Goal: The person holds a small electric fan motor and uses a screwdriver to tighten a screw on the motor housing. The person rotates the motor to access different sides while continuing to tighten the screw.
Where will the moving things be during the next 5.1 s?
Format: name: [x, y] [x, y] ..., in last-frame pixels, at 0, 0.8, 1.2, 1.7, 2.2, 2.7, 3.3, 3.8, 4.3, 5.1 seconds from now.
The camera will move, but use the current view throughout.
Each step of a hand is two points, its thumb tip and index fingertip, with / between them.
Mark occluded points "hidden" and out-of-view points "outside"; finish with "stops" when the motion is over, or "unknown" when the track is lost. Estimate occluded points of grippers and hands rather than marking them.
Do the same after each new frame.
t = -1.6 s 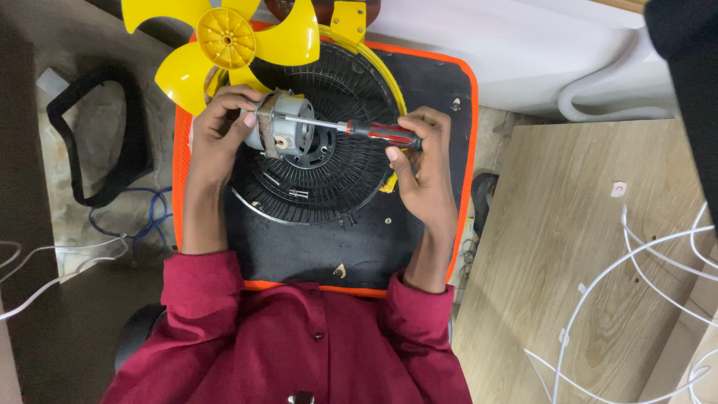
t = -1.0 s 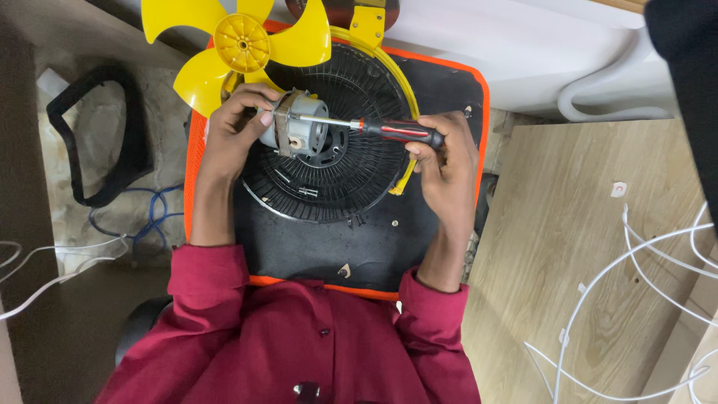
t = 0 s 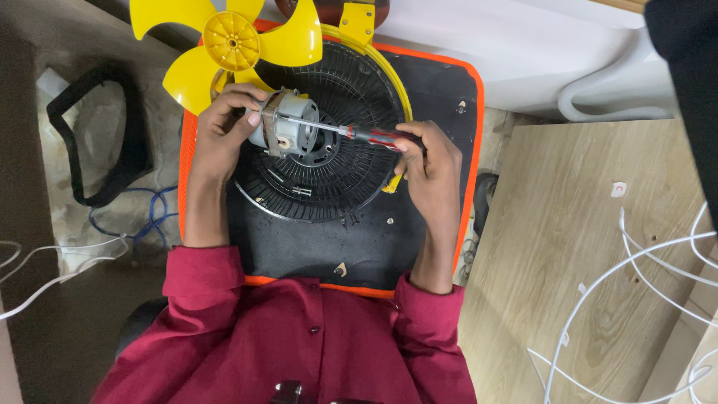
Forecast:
red and black screwdriver: [359, 134] [362, 124] [360, 119] [361, 125] stops
right hand: [395, 136]/[399, 127] [393, 133]/[403, 109] [396, 130]/[403, 109] [399, 141]/[404, 117] [388, 147]/[403, 120] [398, 140]/[398, 115] [396, 137]/[399, 115] [393, 142]/[401, 128] [391, 141]/[402, 118] [391, 140]/[395, 120]

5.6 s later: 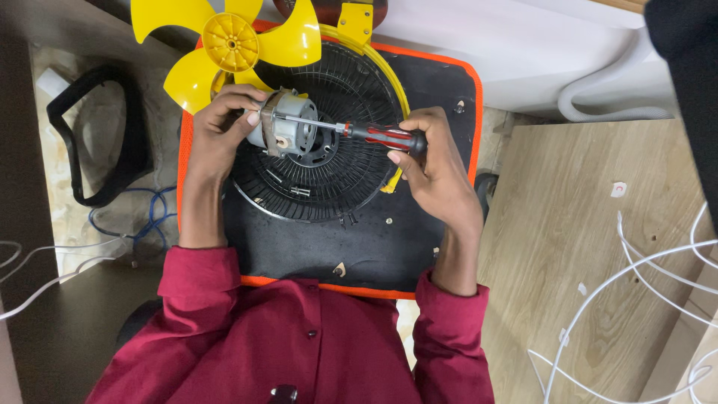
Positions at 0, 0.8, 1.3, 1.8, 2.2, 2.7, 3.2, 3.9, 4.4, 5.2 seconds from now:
silver electric fan motor: [284, 122] [284, 122] [283, 123] [284, 125] [285, 119] [293, 108] [290, 112] [296, 102] [296, 105] [285, 120]
red and black screwdriver: [360, 131] [362, 131] [362, 131] [365, 136] [369, 134] [376, 123] [380, 129] [390, 135] [398, 138] [393, 132]
left hand: [258, 118]/[258, 110] [260, 117]/[258, 109] [258, 119]/[257, 111] [260, 120]/[258, 113] [260, 111]/[254, 86] [300, 149]/[279, 98] [287, 150]/[273, 116] [288, 129]/[284, 120] [290, 129]/[284, 122] [269, 128]/[263, 123]
right hand: [389, 150]/[405, 124] [401, 129]/[408, 124] [396, 146]/[401, 123] [397, 139]/[402, 129] [409, 133]/[399, 139] [414, 145]/[409, 139] [399, 163]/[412, 147] [441, 137]/[454, 125] [457, 136]/[459, 121] [452, 131]/[455, 115]

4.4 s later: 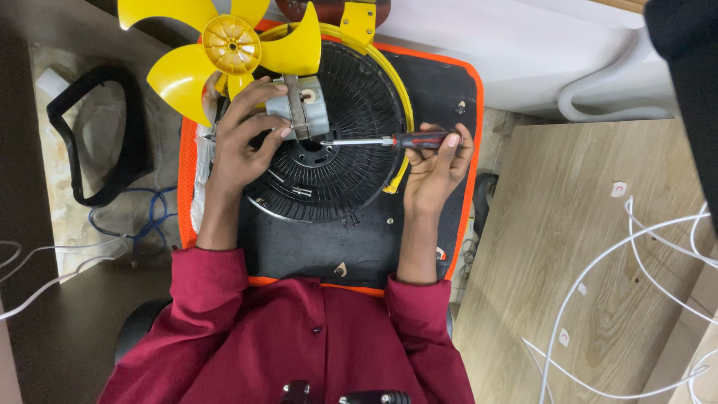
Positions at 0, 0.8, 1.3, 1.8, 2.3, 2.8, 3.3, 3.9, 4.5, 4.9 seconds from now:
silver electric fan motor: [296, 108] [285, 123] stops
red and black screwdriver: [397, 140] [392, 135] [388, 129] [379, 120] [378, 119] [376, 112] [371, 110] stops
left hand: [290, 131]/[284, 125] [269, 131]/[263, 125] [273, 130]/[270, 119] [272, 130]/[269, 121] [272, 130]/[269, 121] [271, 129]/[266, 120] [265, 125]/[261, 119] [260, 124]/[257, 118] [258, 126]/[253, 119] [264, 127]/[259, 121]
right hand: [456, 139]/[458, 124] [451, 134]/[454, 118] [444, 128]/[448, 112] [434, 119]/[438, 102] [434, 117]/[437, 100] [430, 114]/[449, 85] [418, 119]/[441, 94] [419, 113]/[441, 87] [413, 119]/[435, 90] [417, 120]/[440, 91]

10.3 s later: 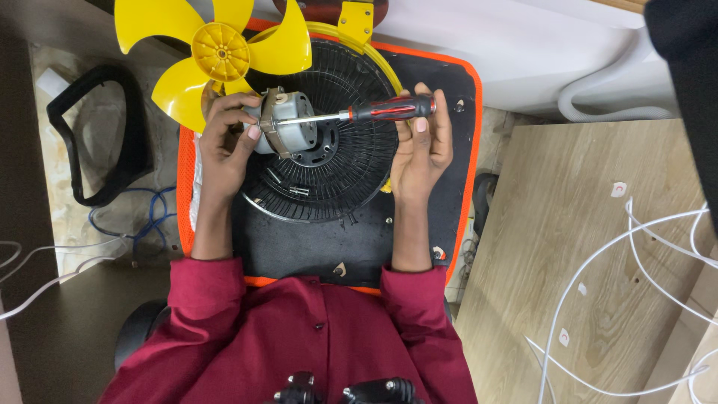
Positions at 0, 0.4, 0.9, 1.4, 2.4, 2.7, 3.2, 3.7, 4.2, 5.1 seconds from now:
right hand: [420, 124]/[436, 96] [419, 124]/[438, 93] [409, 117]/[437, 86] [406, 116]/[440, 82] [413, 118]/[437, 86] [419, 117]/[438, 87] [411, 122]/[435, 90] [411, 118]/[435, 89] [414, 119]/[437, 90] [403, 122]/[434, 89]

